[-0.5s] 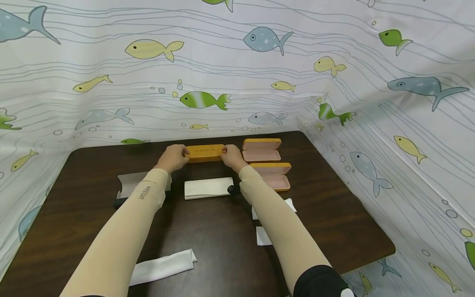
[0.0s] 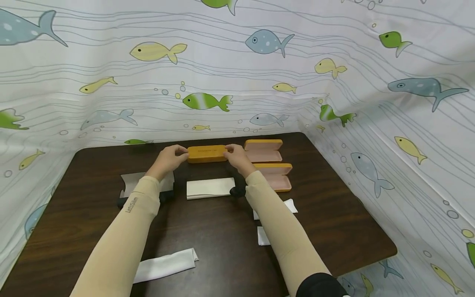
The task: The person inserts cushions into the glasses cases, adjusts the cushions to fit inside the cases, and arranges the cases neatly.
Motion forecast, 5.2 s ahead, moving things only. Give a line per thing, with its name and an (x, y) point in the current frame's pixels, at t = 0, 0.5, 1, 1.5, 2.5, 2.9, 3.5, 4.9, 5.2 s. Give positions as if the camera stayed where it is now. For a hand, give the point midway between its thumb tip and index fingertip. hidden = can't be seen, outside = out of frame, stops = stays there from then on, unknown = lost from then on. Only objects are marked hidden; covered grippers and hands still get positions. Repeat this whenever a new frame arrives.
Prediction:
white cloth cushion: (165, 266) (165, 266) (165, 266) (165, 266) (165, 266) (165, 266) (162, 266) (160, 259) (160, 258)
left hand: (183, 154) (177, 164) (163, 173) (159, 203) (139, 242) (134, 256) (133, 267) (131, 262) (138, 259)
right hand: (219, 150) (220, 157) (208, 164) (186, 184) (178, 241) (183, 245) (185, 252) (175, 247) (175, 245)

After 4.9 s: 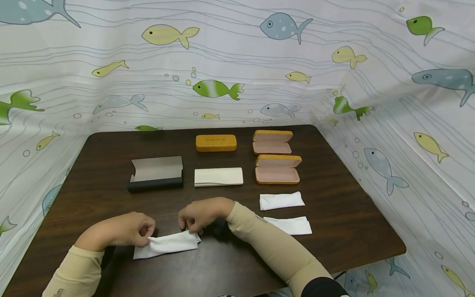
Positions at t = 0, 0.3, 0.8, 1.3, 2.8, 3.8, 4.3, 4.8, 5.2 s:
white cloth cushion: (168, 244) (167, 243) (167, 242) (165, 232) (164, 203) (163, 194) (163, 188) (163, 181) (164, 179)
left hand: (140, 245) (147, 243) (144, 247) (145, 241) (145, 206) (136, 191) (135, 184) (133, 178) (133, 176)
right hand: (182, 233) (183, 232) (187, 232) (179, 223) (175, 193) (176, 183) (178, 177) (180, 171) (182, 168)

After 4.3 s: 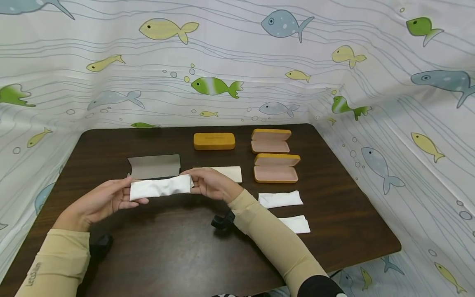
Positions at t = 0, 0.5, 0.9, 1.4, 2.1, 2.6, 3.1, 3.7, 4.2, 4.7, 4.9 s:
white cloth cushion: (161, 187) (161, 181) (162, 178) (160, 173) (153, 169) (151, 167) (148, 167) (148, 169) stops
left hand: (132, 183) (130, 177) (130, 175) (129, 171) (119, 166) (117, 164) (115, 163) (115, 165) (117, 168) stops
right hand: (176, 176) (178, 170) (180, 166) (179, 161) (171, 157) (171, 155) (167, 155) (166, 158) (163, 162) (160, 165) (162, 166)

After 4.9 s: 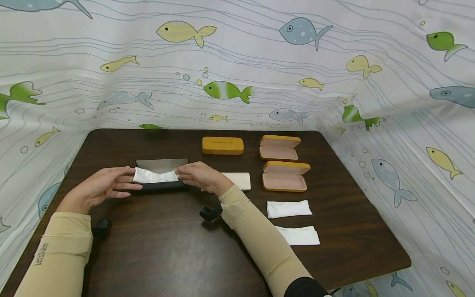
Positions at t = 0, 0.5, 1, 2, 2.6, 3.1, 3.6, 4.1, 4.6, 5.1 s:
left hand: (127, 169) (125, 168) (126, 168) (125, 157) (131, 173) (132, 195) (138, 195) (166, 190) (189, 184) (206, 190)
right hand: (172, 170) (177, 170) (175, 166) (180, 158) (175, 171) (175, 188) (186, 185) (212, 177) (225, 170) (236, 172)

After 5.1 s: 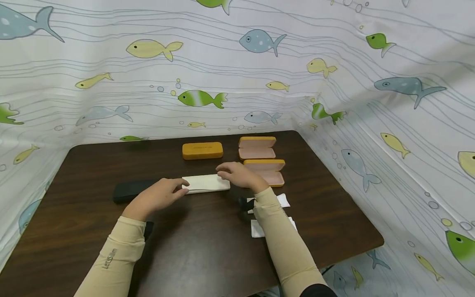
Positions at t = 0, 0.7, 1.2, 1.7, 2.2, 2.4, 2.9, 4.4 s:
white cloth cushion: (282, 200) (282, 200) (282, 200) (282, 200) (272, 201) (272, 201) (273, 196) (262, 186)
left hand: (183, 190) (205, 187) (230, 194) (243, 197) (249, 204) (249, 204) (251, 201) (243, 183)
right hand: (212, 172) (245, 173) (265, 185) (276, 194) (281, 198) (281, 199) (281, 195) (273, 181)

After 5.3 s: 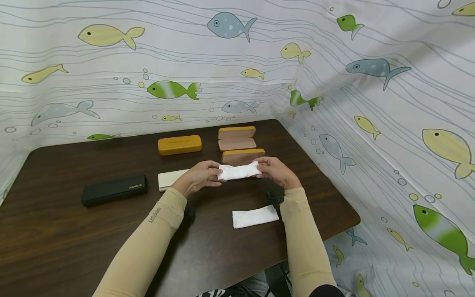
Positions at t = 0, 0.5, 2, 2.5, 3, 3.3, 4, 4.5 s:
left hand: (218, 170) (216, 166) (214, 165) (214, 162) (221, 153) (223, 154) (223, 161) (223, 164)
right hand: (251, 165) (250, 159) (256, 160) (264, 155) (259, 148) (258, 151) (260, 159) (260, 161)

